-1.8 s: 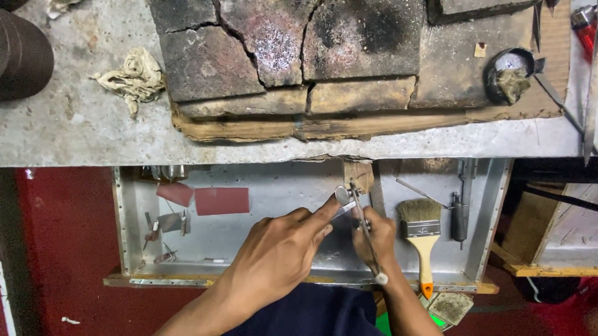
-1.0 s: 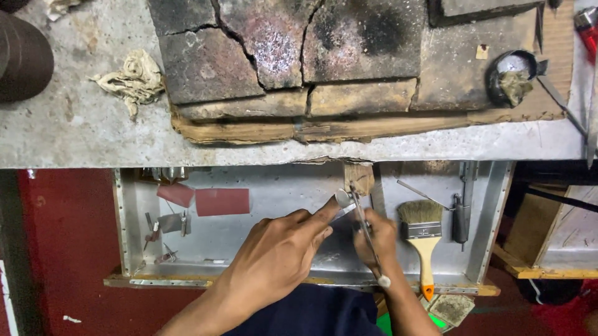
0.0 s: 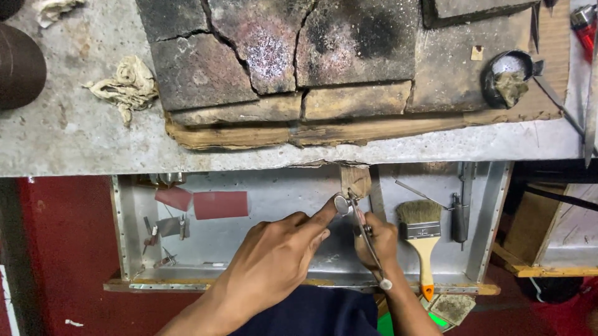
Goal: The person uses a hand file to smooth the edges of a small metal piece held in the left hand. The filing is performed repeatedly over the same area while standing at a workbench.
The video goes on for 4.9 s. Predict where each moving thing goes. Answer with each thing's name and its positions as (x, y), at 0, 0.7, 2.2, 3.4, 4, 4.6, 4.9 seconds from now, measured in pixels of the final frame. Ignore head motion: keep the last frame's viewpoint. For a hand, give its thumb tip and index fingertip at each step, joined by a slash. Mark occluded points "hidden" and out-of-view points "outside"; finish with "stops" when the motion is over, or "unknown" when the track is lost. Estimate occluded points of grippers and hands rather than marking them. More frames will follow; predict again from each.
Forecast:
jeweler's saw with metal frame: (366, 239) (354, 236) (363, 232) (355, 233) (363, 235) stops
right hand: (360, 222)/(362, 233) (347, 211)/(358, 214) (362, 223)/(356, 227) (354, 203)/(358, 211) (357, 222)/(355, 227) (359, 222)/(357, 232) (356, 218)/(354, 225)

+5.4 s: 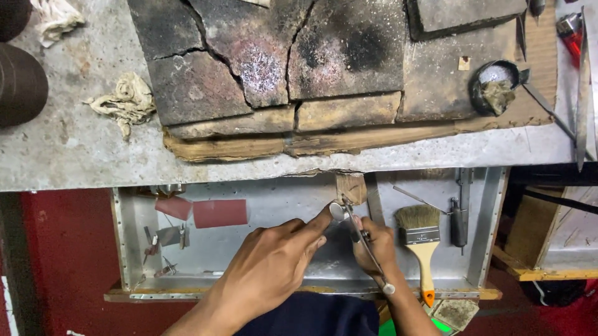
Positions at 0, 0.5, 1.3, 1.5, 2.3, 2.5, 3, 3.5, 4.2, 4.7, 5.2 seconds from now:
jeweler's saw with metal frame: (363, 243) (363, 241) (361, 241) (352, 233) (357, 243) (342, 242) (347, 237) (354, 231) (358, 220) (375, 234) (382, 227)
left hand: (318, 244)/(332, 214) (317, 246)/(334, 210) (317, 245)/(334, 211) (313, 245)/(333, 210) (318, 245)/(332, 212) (311, 247)/(334, 209) (313, 245)/(333, 210) (307, 248)/(335, 206) (317, 243)/(336, 206) (317, 243)/(337, 203) (313, 242)/(334, 201)
right hand: (356, 226)/(356, 235) (358, 227)/(357, 236) (349, 221)/(350, 230) (351, 213)/(360, 224) (351, 221)/(355, 233) (350, 210)/(355, 217) (345, 214)/(357, 220) (343, 216)/(349, 222) (349, 210)/(354, 224) (356, 213)/(354, 219) (354, 207)/(351, 219)

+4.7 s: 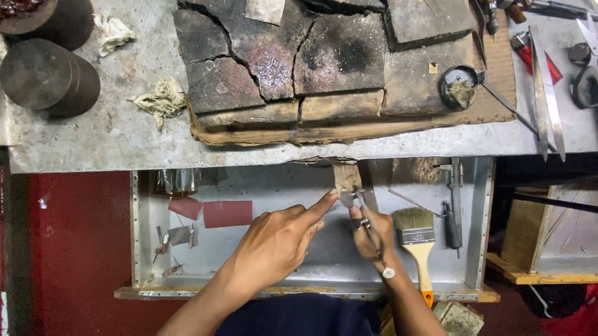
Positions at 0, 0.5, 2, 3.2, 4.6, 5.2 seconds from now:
jeweler's saw with metal frame: (372, 231) (378, 223) (365, 214) (356, 227) (368, 219) (367, 210)
right hand: (354, 211)/(353, 218) (352, 204)/(350, 217) (342, 208)/(342, 219) (345, 214)/(342, 225) (348, 210)/(350, 219) (341, 207)/(341, 210)

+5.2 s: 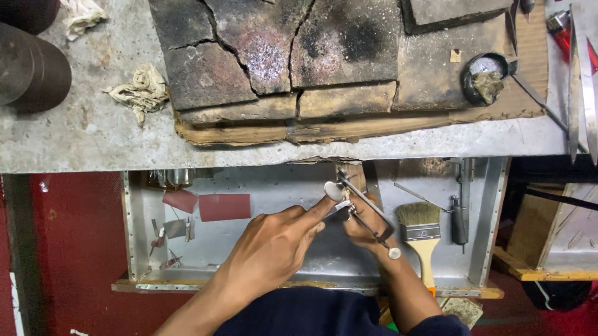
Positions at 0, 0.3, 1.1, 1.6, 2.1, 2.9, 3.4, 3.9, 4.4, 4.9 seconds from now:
jeweler's saw with metal frame: (370, 207) (372, 216) (361, 227) (359, 228) (359, 224) (358, 227) (359, 227) (355, 225) (353, 220) (347, 213)
right hand: (342, 203)/(342, 206) (344, 210)/(343, 223) (347, 210)/(346, 224) (348, 213)/(350, 226) (348, 212)/(350, 225) (347, 213)/(346, 224) (347, 211)/(355, 231) (353, 219)/(345, 220) (351, 213)/(346, 217) (347, 212)/(346, 217)

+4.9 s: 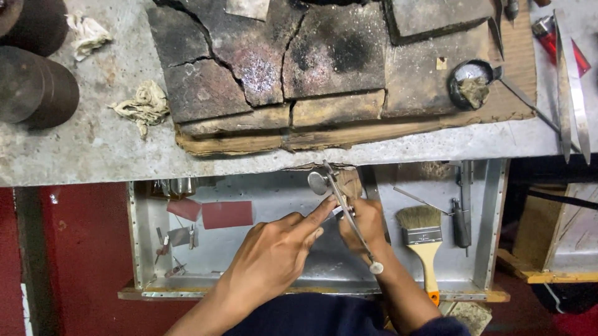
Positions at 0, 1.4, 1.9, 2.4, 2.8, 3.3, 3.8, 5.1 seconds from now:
jeweler's saw with metal frame: (348, 218) (343, 222) (347, 222) (353, 229) (345, 222) (353, 228) (355, 233) (351, 227)

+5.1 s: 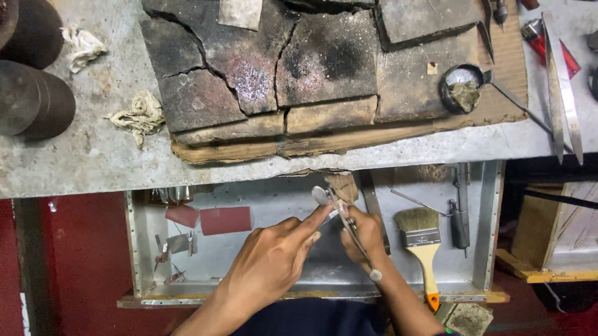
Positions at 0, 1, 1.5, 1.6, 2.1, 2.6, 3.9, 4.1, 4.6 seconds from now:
jeweler's saw with metal frame: (349, 230) (354, 236) (378, 222) (379, 214) (374, 219) (365, 198) (356, 224) (356, 224) (354, 235)
right hand: (346, 222)/(344, 227) (356, 232)/(351, 235) (355, 212)/(359, 226) (352, 210)/(360, 228) (353, 211)/(348, 209) (350, 201)/(344, 187) (349, 210)/(356, 220) (346, 217)/(351, 228) (347, 227)/(344, 229)

